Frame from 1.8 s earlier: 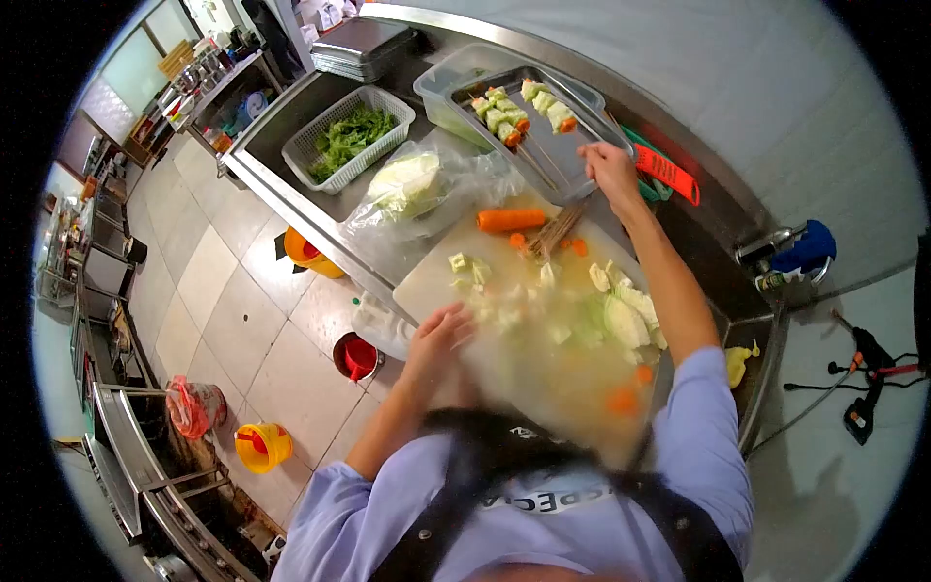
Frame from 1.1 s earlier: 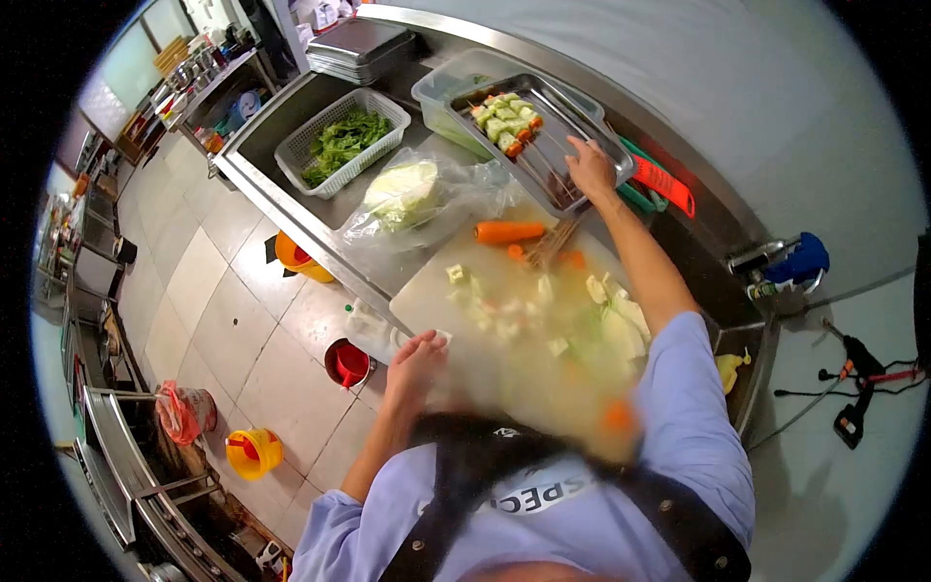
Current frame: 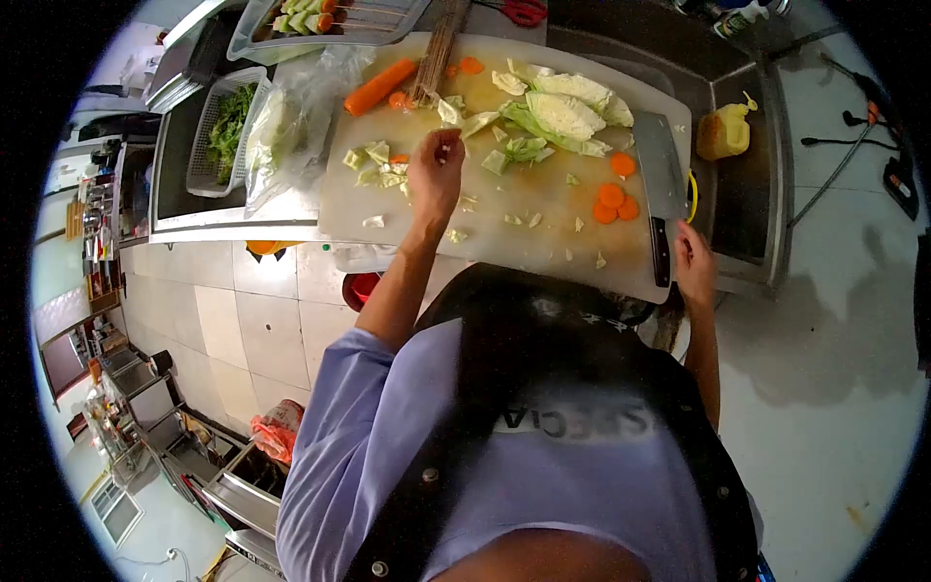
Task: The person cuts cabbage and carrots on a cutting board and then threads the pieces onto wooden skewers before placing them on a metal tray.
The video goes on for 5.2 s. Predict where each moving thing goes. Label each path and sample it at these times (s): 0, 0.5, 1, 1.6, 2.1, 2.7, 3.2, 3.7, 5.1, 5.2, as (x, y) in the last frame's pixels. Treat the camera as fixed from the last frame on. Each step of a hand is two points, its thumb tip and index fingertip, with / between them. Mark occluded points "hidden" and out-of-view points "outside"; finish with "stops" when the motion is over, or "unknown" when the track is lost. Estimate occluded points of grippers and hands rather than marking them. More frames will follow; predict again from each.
left hand: (466, 147)/(455, 131) (470, 132)/(472, 118) (497, 165)/(480, 147) (503, 168)/(485, 158) (385, 133)/(378, 127) (481, 111)/(475, 89) (545, 155)/(543, 148) (540, 133)/(551, 131) (555, 143)/(558, 143) (556, 143)/(558, 143)
right hand: (679, 239)/(681, 221) (677, 248)/(679, 232) (677, 250)/(677, 234) (665, 246)/(665, 229) (668, 242)/(667, 225) (677, 254)/(677, 237) (648, 184)/(648, 161) (572, 124)/(570, 95) (576, 142)/(584, 114) (577, 145)/(584, 116)

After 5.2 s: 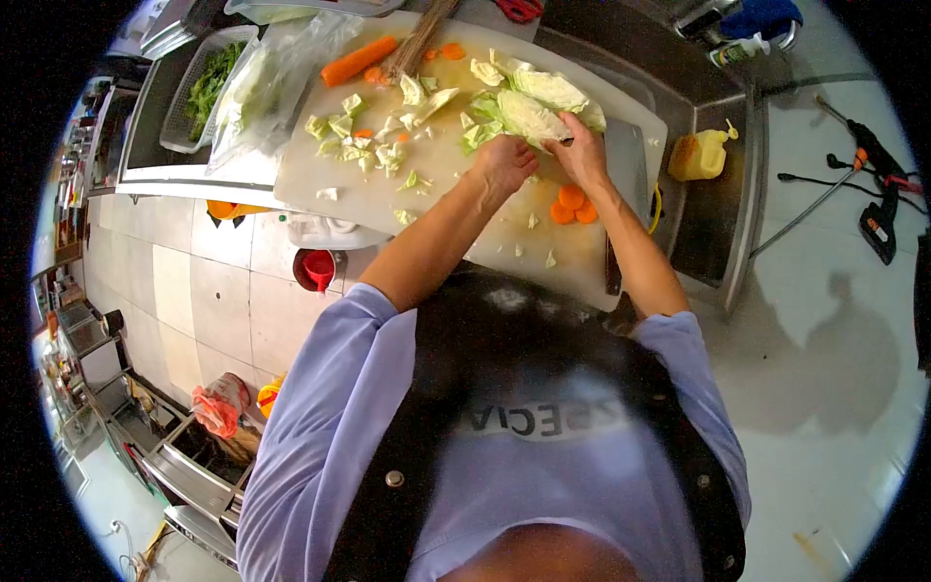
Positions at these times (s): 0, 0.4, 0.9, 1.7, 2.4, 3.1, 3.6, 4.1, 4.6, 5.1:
pale cabbage wedge: (531, 116) (528, 136) (513, 147) (512, 149) (518, 150) (515, 151) (517, 150) (517, 152) (519, 150) (519, 160)
left hand: (523, 138)/(525, 138) (513, 160)/(519, 154) (509, 186)/(491, 156) (521, 182)/(504, 136) (518, 186)/(509, 154) (513, 188)/(515, 166) (512, 190)/(514, 165) (511, 188)/(509, 158) stops
right hand: (543, 142)/(557, 115) (533, 164)/(548, 147) (514, 162)/(540, 165) (516, 152)/(523, 140) (527, 149)/(527, 141) (526, 147)/(533, 149) (525, 149)/(523, 149) (521, 149)/(522, 147) (526, 147)/(531, 150) (548, 131)/(557, 112)

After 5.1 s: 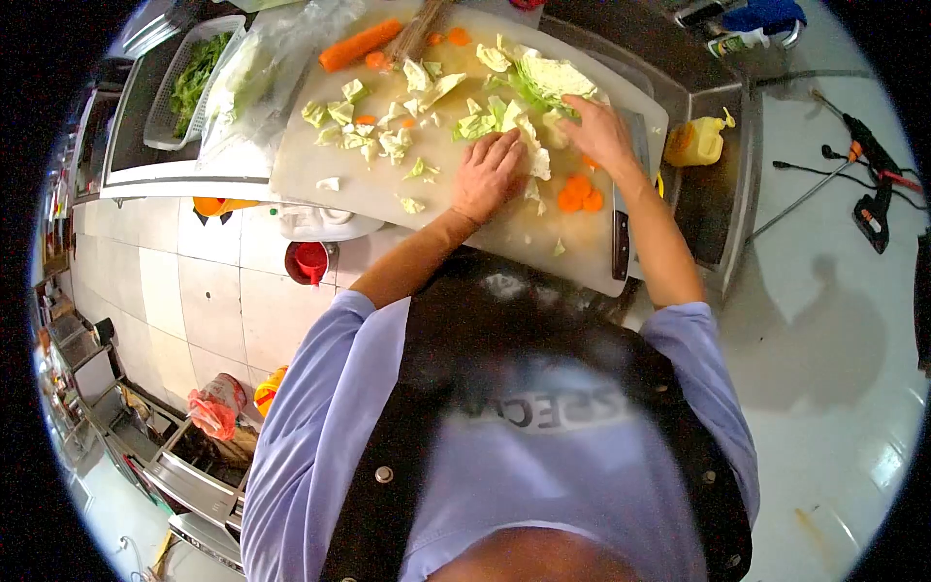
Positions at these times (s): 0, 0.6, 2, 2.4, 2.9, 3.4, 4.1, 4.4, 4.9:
cleaver with black handle: (639, 160) hidden (653, 180) (524, 178) (524, 166) (500, 204) (502, 199) (496, 196) (495, 203)
pale cabbage wedge: (529, 147) (526, 148) (462, 177) (459, 181) (451, 191) (451, 193) (448, 193) (447, 192) (444, 200)
left hand: (521, 177)/(522, 145) (530, 192)/(532, 149) (431, 228)/(458, 192) (428, 229)/(458, 193) (429, 234)/(452, 196) (430, 234)/(454, 199) (430, 234)/(454, 199) (427, 232)/(453, 200) (425, 236)/(449, 208)
right hand: (560, 119)/(567, 99) (541, 147)/(536, 151) (631, 250)/(646, 241) (558, 234)/(566, 214) (563, 220)/(577, 208) (562, 264)/(571, 241) (571, 258)/(582, 240) (563, 254)/(574, 235) (553, 258)/(564, 241)

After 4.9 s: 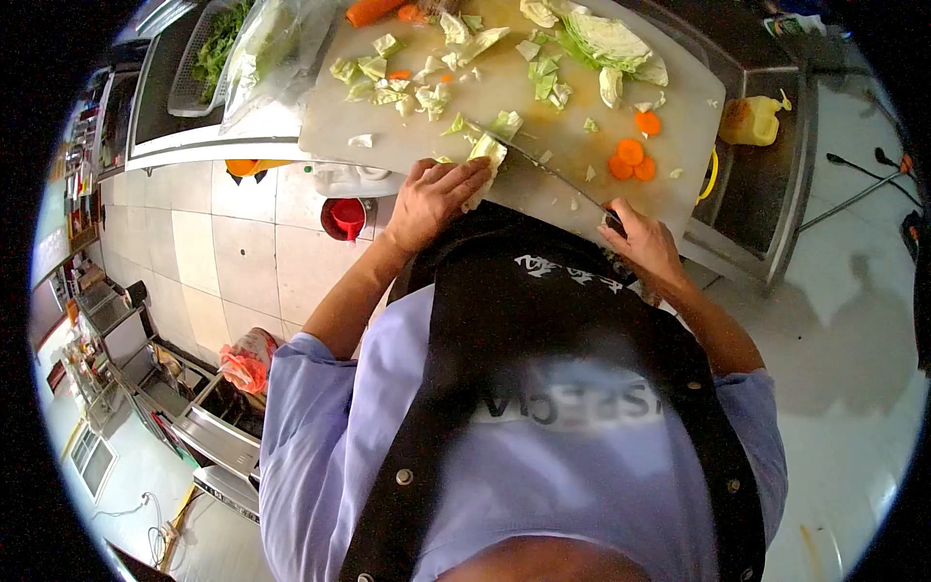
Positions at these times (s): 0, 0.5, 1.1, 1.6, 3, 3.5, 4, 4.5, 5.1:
cleaver with black handle: (541, 167) (542, 163) (554, 152) (535, 172) (538, 158) (534, 158) (513, 173) (506, 163) (495, 159)
pale cabbage wedge: (484, 160) (484, 159) (480, 142) (479, 143) (467, 140) (462, 143) (462, 147) (457, 149) (453, 154)
left hand: (464, 197)/(490, 169) (463, 202)/(487, 171) (459, 184)/(486, 152) (460, 193)/(485, 152) (455, 172)/(473, 139) (467, 179)/(468, 148) (463, 174)/(464, 156) (460, 171)/(457, 156) (456, 170)/(448, 158)
right hand: (600, 229)/(613, 211) (603, 220)/(612, 198) (613, 221)/(623, 201) (612, 238)/(620, 210) (594, 208)/(605, 189) (607, 225)/(615, 201) (601, 237)/(608, 211) (586, 225)/(595, 200) (564, 211)/(576, 189)

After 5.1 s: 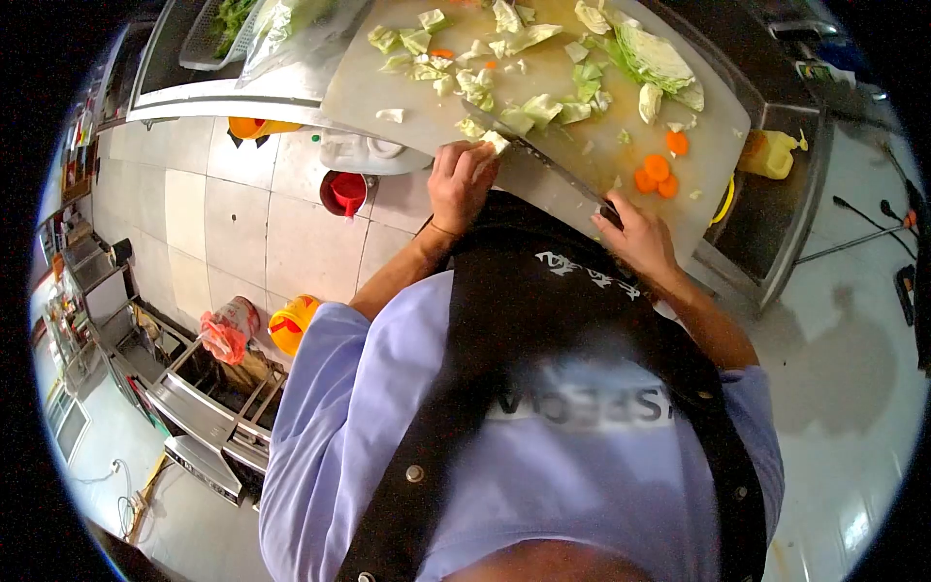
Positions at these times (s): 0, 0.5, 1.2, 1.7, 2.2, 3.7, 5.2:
cleaver with black handle: (541, 157) (662, 150) (708, 189) (701, 189) (701, 189) (717, 182) (634, 176)
left hand: (493, 161)/(489, 147) (489, 164)/(478, 143) (495, 163)/(480, 139) (495, 165)/(483, 139) (494, 164)/(482, 144) (493, 171)/(475, 157) (513, 163)/(507, 140)
right hand: (594, 218)/(608, 198) (672, 232)/(695, 207) (676, 256)/(696, 231) (506, 162)/(485, 143) (515, 121)/(510, 111) (707, 251)/(717, 239) (665, 257)/(670, 235)

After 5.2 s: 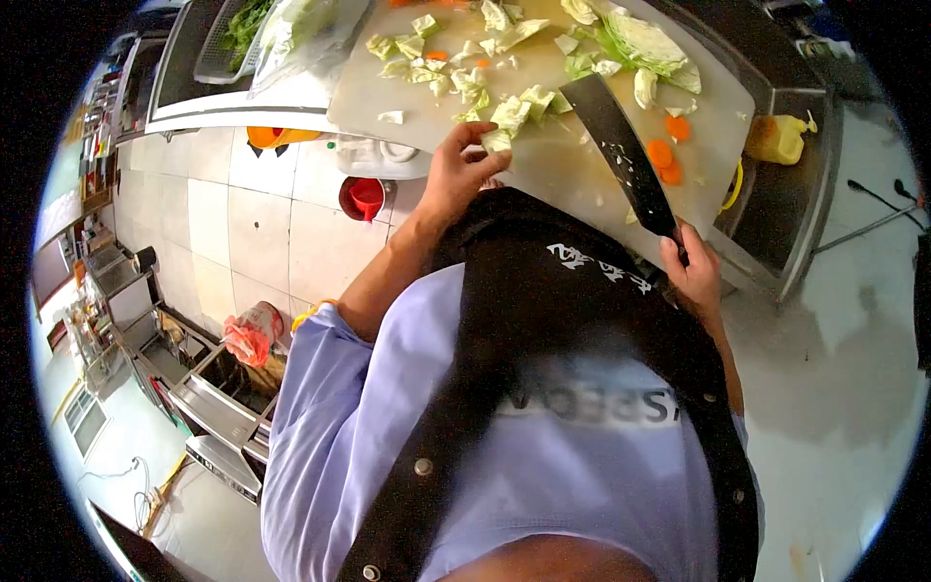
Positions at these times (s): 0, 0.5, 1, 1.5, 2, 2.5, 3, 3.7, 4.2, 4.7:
cleaver with black handle: (626, 157) (533, 153) (503, 160) (486, 152) (485, 149) (610, 109) (731, 150) stops
pale cabbage wedge: (496, 140) (453, 144) (456, 149) (454, 151) (456, 149) (442, 134) (522, 70) (545, 68) (538, 66) (538, 66)
left hand: (504, 153)/(499, 132) (448, 143)/(447, 145) (457, 147)/(454, 155) (455, 146)/(451, 154) (456, 146)/(453, 153) (417, 137)/(443, 136) (500, 61)/(507, 59) (546, 67)/(536, 52) (515, 40)/(511, 32) (461, 7)/outside
right hand: (665, 240)/(670, 217) (610, 216)/(607, 188) (589, 214)/(583, 188) (579, 203)/(578, 186) (558, 185)/(568, 179) (652, 191)/(663, 164) (709, 199)/(735, 184) (707, 199)/(728, 182) (703, 178)/(720, 159) (711, 207)/(722, 194)

